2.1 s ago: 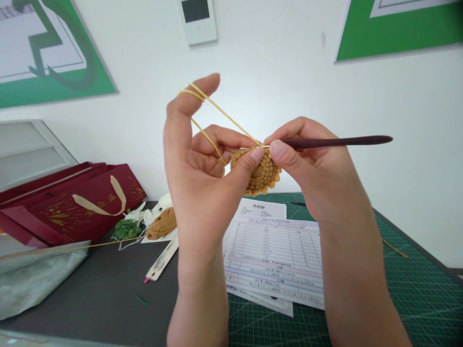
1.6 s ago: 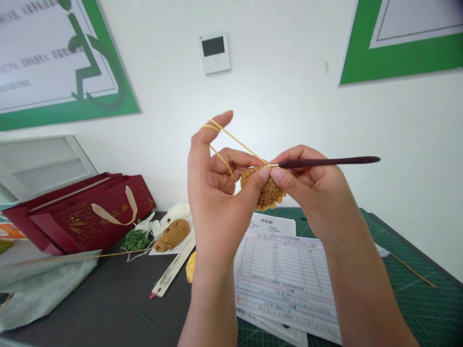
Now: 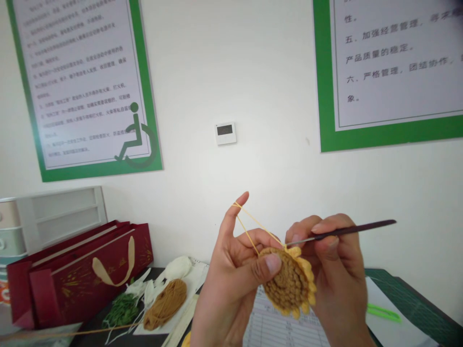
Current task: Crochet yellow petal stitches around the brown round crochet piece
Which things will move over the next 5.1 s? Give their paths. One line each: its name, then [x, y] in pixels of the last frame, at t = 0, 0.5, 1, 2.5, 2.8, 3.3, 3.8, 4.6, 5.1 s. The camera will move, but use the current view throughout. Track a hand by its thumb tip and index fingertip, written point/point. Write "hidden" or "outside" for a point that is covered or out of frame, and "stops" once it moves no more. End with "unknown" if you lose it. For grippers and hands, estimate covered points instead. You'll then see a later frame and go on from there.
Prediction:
dark-handled crochet hook: [340, 231] [339, 278] [336, 235] [368, 275] [365, 279] [365, 288] [362, 294] [334, 286] [359, 249]
brown round crochet piece with yellow petals: [287, 280] [274, 266] [285, 298] [272, 286] [272, 287] [271, 283] [272, 281] [278, 282] [276, 304]
left hand: [285, 257]/[245, 197] [287, 250]/[236, 197] [285, 270]/[263, 202] [276, 257]/[243, 202] [277, 256]/[243, 203] [280, 257]/[240, 200] [281, 257]/[233, 196] [286, 259]/[232, 197] [280, 277]/[262, 208]
right hand: [324, 234]/[321, 238] [286, 254]/[292, 254] [331, 231]/[323, 242] [320, 258]/[325, 260] [325, 265]/[329, 265] [313, 264]/[323, 267] [306, 269]/[314, 277] [295, 267]/[298, 268] [349, 249]/[336, 255]

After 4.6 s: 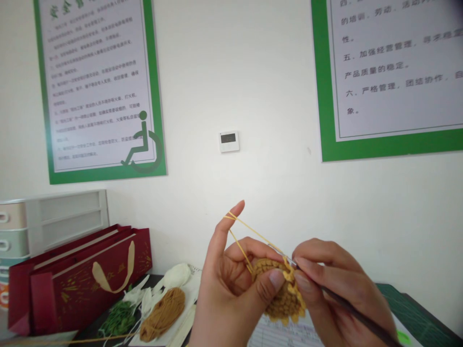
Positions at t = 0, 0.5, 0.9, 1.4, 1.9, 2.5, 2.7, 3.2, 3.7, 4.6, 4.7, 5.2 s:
dark-handled crochet hook: [334, 297] [358, 260] [328, 298] [328, 246] [382, 273] [355, 295] [364, 253] [353, 302] [354, 285] [329, 253] [333, 254] [337, 253]
brown round crochet piece with yellow petals: [279, 291] [278, 313] [273, 289] [282, 308] [281, 319] [290, 325] [273, 321] [292, 326] [289, 310] [290, 312] [290, 311] [293, 293]
left hand: [287, 268]/[235, 205] [282, 286]/[264, 217] [283, 267]/[246, 210] [286, 283]/[269, 216] [291, 294]/[289, 228] [300, 300]/[292, 231] [285, 297]/[290, 233] [309, 310]/[299, 236] [300, 281]/[279, 223] [305, 286]/[283, 249] [303, 285]/[279, 254] [295, 259]/[259, 216]
right hand: [296, 276]/[299, 278] [348, 260]/[336, 266] [290, 272]/[291, 274] [330, 240]/[320, 260] [347, 265]/[343, 267] [325, 279]/[334, 276] [351, 245]/[342, 263] [317, 274]/[329, 273] [301, 261]/[308, 262] [298, 252]/[297, 254] [300, 251]/[300, 252] [298, 246]/[299, 248]

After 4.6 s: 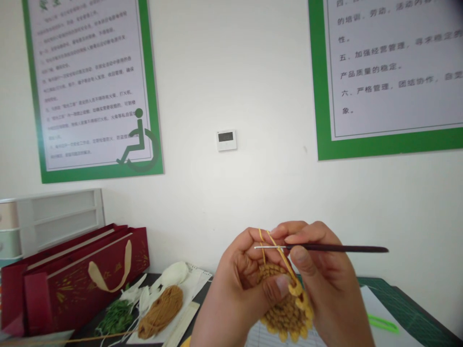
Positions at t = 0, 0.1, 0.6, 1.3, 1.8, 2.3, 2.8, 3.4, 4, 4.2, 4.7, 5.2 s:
dark-handled crochet hook: [322, 248] [325, 248] [330, 248] [320, 244] [318, 242] [320, 232] [349, 241] [346, 289] [334, 287] [348, 248] [309, 292] [307, 239]
brown round crochet piece with yellow petals: [285, 304] [285, 303] [288, 286] [286, 285] [288, 288] [281, 304] [278, 305] [282, 301] [274, 298] [273, 295] [275, 299] [271, 312]
left hand: [299, 279]/[278, 245] [297, 278]/[275, 249] [290, 254]/[256, 213] [286, 246]/[256, 213] [286, 246]/[258, 214] [284, 252]/[257, 217] [280, 249]/[256, 217] [281, 254]/[256, 216] [280, 246]/[238, 209] [277, 246]/[240, 209] [278, 250]/[250, 212] [281, 260]/[263, 217]
right hand: [293, 248]/[292, 249] [295, 246]/[295, 247] [293, 241]/[294, 244] [290, 240]/[289, 240] [293, 238]/[290, 240] [309, 234]/[301, 239] [318, 244]/[313, 244] [302, 274]/[303, 265] [291, 264]/[291, 260] [320, 244]/[312, 247] [280, 263]/[276, 265] [306, 232]/[299, 253]

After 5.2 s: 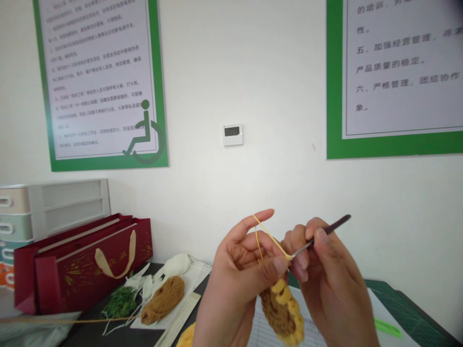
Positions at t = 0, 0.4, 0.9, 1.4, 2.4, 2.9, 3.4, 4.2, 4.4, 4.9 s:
dark-handled crochet hook: [320, 236] [331, 234] [357, 237] [369, 275] [313, 231] [316, 240] [329, 289] [329, 237] [332, 233] [356, 240]
brown round crochet piece with yellow petals: [281, 308] [293, 287] [290, 286] [289, 287] [283, 282] [278, 278] [284, 283] [288, 285] [284, 271] [279, 276]
left hand: [292, 257]/[272, 212] [297, 252]/[269, 212] [293, 249]/[268, 214] [291, 247]/[266, 214] [289, 244]/[266, 212] [283, 238]/[259, 211] [301, 266]/[279, 221] [300, 254]/[278, 223] [293, 251]/[276, 224] [286, 252]/[272, 226]
right hand: [318, 230]/[311, 250] [312, 234]/[308, 237] [330, 239]/[326, 240] [320, 263]/[318, 259] [309, 226]/[303, 251] [296, 230]/[298, 252] [296, 269]/[296, 272] [308, 239]/[301, 239] [317, 235]/[309, 237] [322, 244]/[315, 243]

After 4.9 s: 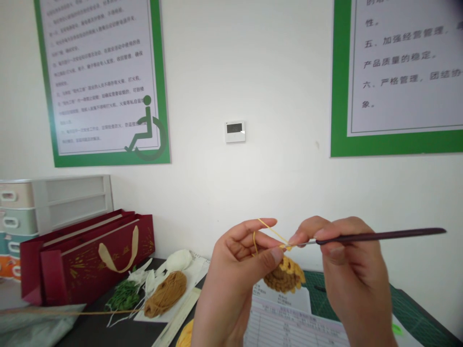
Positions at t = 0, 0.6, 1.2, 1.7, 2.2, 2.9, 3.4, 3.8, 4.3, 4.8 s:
dark-handled crochet hook: [365, 237] [349, 288] [374, 254] [306, 226] [331, 241] [342, 236] [333, 235] [325, 230] [343, 229] [369, 245]
brown round crochet piece with yellow petals: [284, 273] [284, 269] [273, 259] [283, 268] [279, 270] [287, 292] [286, 266] [281, 266] [283, 268] [284, 269]
left hand: [291, 249]/[276, 222] [288, 249]/[271, 218] [290, 238]/[264, 207] [296, 240]/[276, 214] [292, 242]/[272, 215] [300, 280]/[286, 226] [304, 251]/[284, 223] [300, 252]/[280, 220] [291, 250]/[275, 222] [293, 252]/[276, 222]
right hand: [328, 241]/[321, 240] [298, 265]/[298, 257] [320, 244]/[316, 241] [298, 222]/[293, 240] [300, 238]/[298, 240] [335, 234]/[325, 244] [307, 236]/[302, 238] [310, 231]/[302, 234] [323, 232]/[315, 234] [326, 245]/[320, 244]

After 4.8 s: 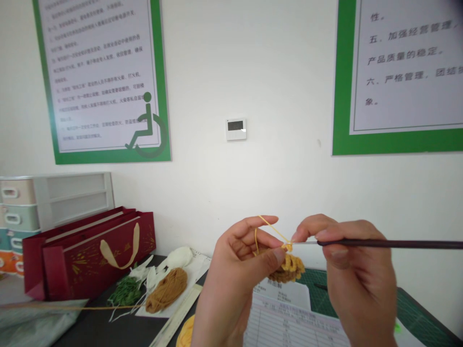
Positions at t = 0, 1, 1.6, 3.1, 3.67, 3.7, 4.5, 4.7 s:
dark-handled crochet hook: [373, 243] [355, 229] [372, 253] [310, 224] [317, 228] [320, 229] [362, 236] [327, 230]
brown round crochet piece with yellow petals: [286, 266] [288, 268] [285, 266] [275, 255] [278, 257] [279, 258] [294, 275] [294, 282]
left hand: [295, 249]/[278, 219] [295, 249]/[279, 220] [294, 248]/[276, 220] [292, 238]/[274, 210] [293, 237]/[276, 214] [293, 238]/[276, 214] [314, 272]/[287, 210] [311, 276]/[297, 235]
right hand: [330, 242]/[324, 242] [331, 231]/[323, 235] [319, 247]/[313, 249] [303, 217]/[300, 241] [301, 222]/[299, 240] [301, 223]/[299, 240] [342, 240]/[331, 242] [326, 224]/[315, 241]

